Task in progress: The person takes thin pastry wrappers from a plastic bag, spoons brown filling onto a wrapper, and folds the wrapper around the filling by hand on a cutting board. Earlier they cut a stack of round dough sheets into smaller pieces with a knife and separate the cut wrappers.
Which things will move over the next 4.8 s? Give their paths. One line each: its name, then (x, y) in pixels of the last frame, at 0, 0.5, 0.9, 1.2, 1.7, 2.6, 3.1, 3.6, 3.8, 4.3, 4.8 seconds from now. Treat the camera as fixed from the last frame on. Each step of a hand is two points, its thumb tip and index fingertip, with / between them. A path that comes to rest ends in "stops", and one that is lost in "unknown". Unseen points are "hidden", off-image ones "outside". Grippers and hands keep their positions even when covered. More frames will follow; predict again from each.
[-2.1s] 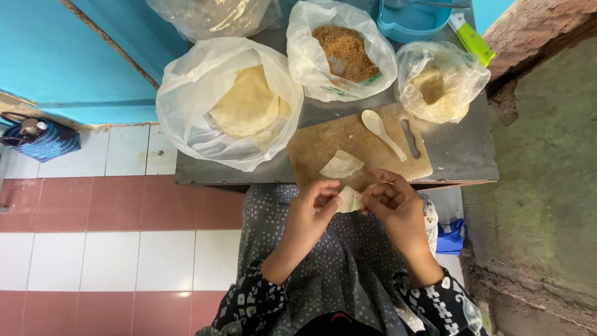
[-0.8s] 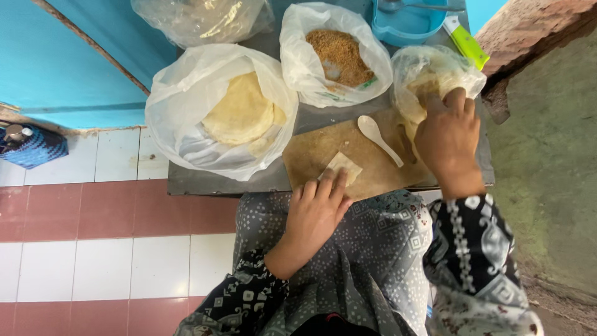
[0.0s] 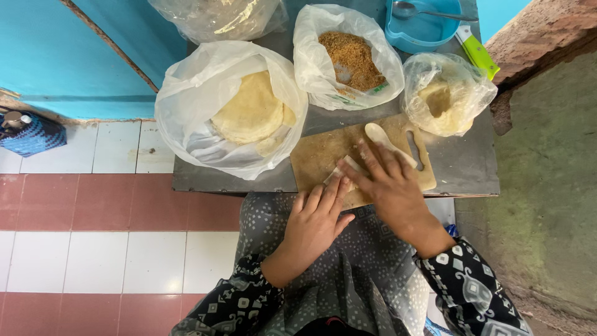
white plastic spoon: (385, 142) (392, 145) (392, 105) (371, 64) (362, 64) (364, 71) (369, 172) (363, 175) (398, 152) (408, 156) (408, 156)
left hand: (353, 216)/(343, 177) (336, 180)/(334, 172) (328, 179)/(324, 177) (334, 181)/(329, 177) (333, 180)/(330, 181) (337, 181)/(333, 176) (331, 178)/(326, 168) (334, 176)/(332, 165) (336, 172)/(336, 162) (339, 180)/(338, 174) (340, 179)/(339, 175)
right hand: (375, 185)/(344, 159) (401, 150)/(407, 115) (400, 112)/(420, 73) (382, 59)/(385, 16) (376, 48)/(381, 17) (371, 65)/(389, 42) (385, 170)/(397, 151) (376, 208)/(372, 192) (411, 151)/(417, 141) (360, 175)/(374, 140) (357, 170)/(366, 133)

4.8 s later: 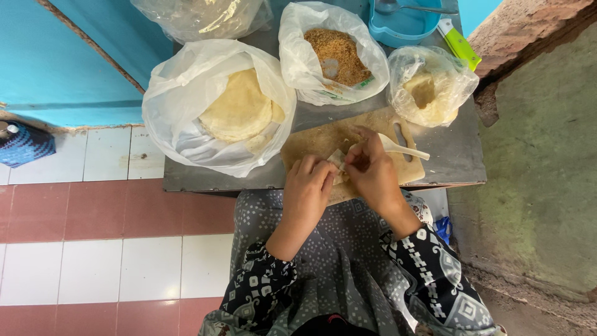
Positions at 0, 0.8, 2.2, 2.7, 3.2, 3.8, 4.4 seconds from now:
left hand: (332, 174)/(331, 170) (323, 182)/(329, 172) (328, 161)/(317, 160) (314, 184)/(318, 168) (324, 163)/(318, 162) (325, 172)/(323, 165) (320, 174)/(321, 156)
right hand: (349, 165)/(356, 128) (345, 169)/(363, 138) (340, 164)/(343, 142) (344, 183)/(333, 163) (339, 168)/(340, 150) (333, 168)/(335, 144) (336, 170)/(333, 147)

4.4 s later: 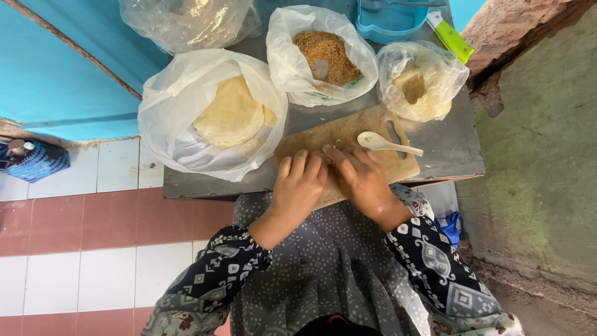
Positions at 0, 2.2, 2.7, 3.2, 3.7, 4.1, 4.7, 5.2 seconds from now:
stack of round dough sheets: (229, 113) (229, 113) (231, 122) (225, 123) (240, 124) (242, 120) (229, 110) (251, 79)
large white plastic bag of dough sheets: (213, 113) (246, 119) (238, 115) (243, 117) (242, 117) (242, 117) (242, 117) (245, 106)
left hand: (318, 175)/(319, 157) (290, 168)/(292, 154) (195, 123)/(179, 113) (203, 118)/(163, 98) (235, 122)/(249, 139) (238, 117)/(245, 111) (236, 113)/(245, 112) (256, 119)/(247, 103)
right hand: (335, 170)/(329, 147) outside (250, 136)/(228, 112) (246, 134)/(230, 105) (245, 111)/(237, 83) (229, 102)/(230, 87) (236, 119)/(230, 85) (248, 70)/(242, 45)

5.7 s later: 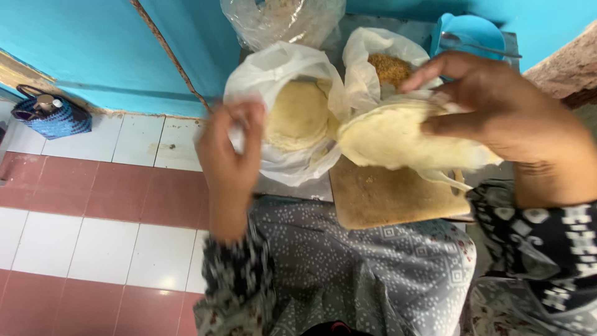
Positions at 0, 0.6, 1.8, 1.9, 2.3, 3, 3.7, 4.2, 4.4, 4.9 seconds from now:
white plastic spoon: (446, 180) (446, 180) (446, 180) (446, 180) (447, 173) (501, 191) stops
stack of round dough sheets: (410, 137) (479, 170) (292, 232) (287, 238) (324, 243) (383, 228) (370, 178) (374, 183) stops
left hand: (257, 110)/(254, 105) (317, 226)/(302, 200) (278, 237)/(287, 221) (278, 248)/(283, 227) (321, 255)/(322, 222) (366, 231)/(375, 198) (349, 167)/(330, 170) (353, 167)/(355, 158) (353, 165)/(355, 161) (353, 165)/(358, 156)
right hand: (422, 131)/(406, 91) (500, 164)/(493, 119) (370, 252)/(368, 243) (431, 200)/(442, 175) (455, 186)/(461, 171) (450, 213)/(407, 189) (390, 167)/(409, 135) (391, 169)/(395, 135) (394, 171)/(400, 144) (385, 162)/(388, 132)

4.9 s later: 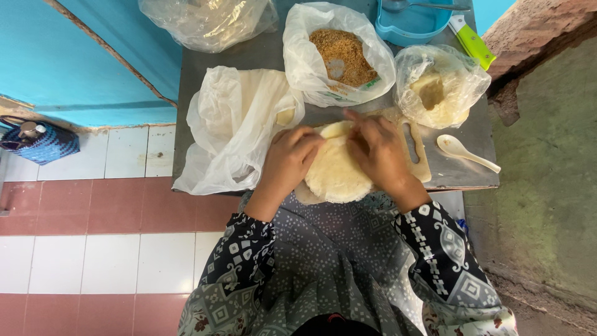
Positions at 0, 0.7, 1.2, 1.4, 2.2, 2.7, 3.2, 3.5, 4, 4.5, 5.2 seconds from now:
green-handled knife: (462, 29) (462, 29) (462, 29) (462, 29) (462, 29) (470, 35) (512, 18) (541, 91) (351, 164) (341, 152) (334, 138)
left hand: (319, 148)/(322, 138) (319, 138)/(316, 117) (334, 166)/(333, 150) (339, 174)/(336, 153) (354, 196)/(348, 157) (311, 156)/(297, 138) (319, 146)/(307, 135) (303, 133)/(294, 120) (278, 145)/(278, 137) (336, 145)/(329, 113) (334, 149)/(329, 118)
right hand: (351, 140)/(347, 109) (349, 129)/(345, 95) (368, 142)/(370, 117) (361, 141)/(364, 115) (490, 25)/outside (457, 42)/outside (509, 31)/outside (530, 122)/(528, 131) (358, 194)/(360, 159) (356, 190)/(356, 153) (353, 182)/(350, 142)

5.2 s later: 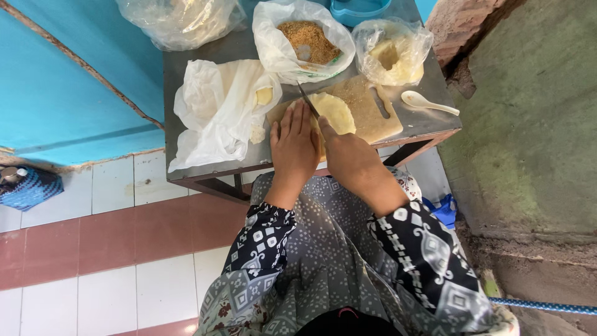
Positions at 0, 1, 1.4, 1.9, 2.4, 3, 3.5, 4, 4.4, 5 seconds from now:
green-handled knife: (314, 112) (319, 118) (315, 108) (331, 130) (330, 138) (336, 151) (329, 137) (314, 105) (335, 146) (338, 162)
right hand: (339, 153)/(330, 117) (328, 163)/(333, 125) (332, 150)/(329, 120) (344, 155)/(339, 126) (343, 181)/(344, 147) (347, 189)/(348, 153) (346, 180)/(342, 143) (330, 150)/(328, 116) (348, 184)/(345, 145) (355, 217)/(354, 177)

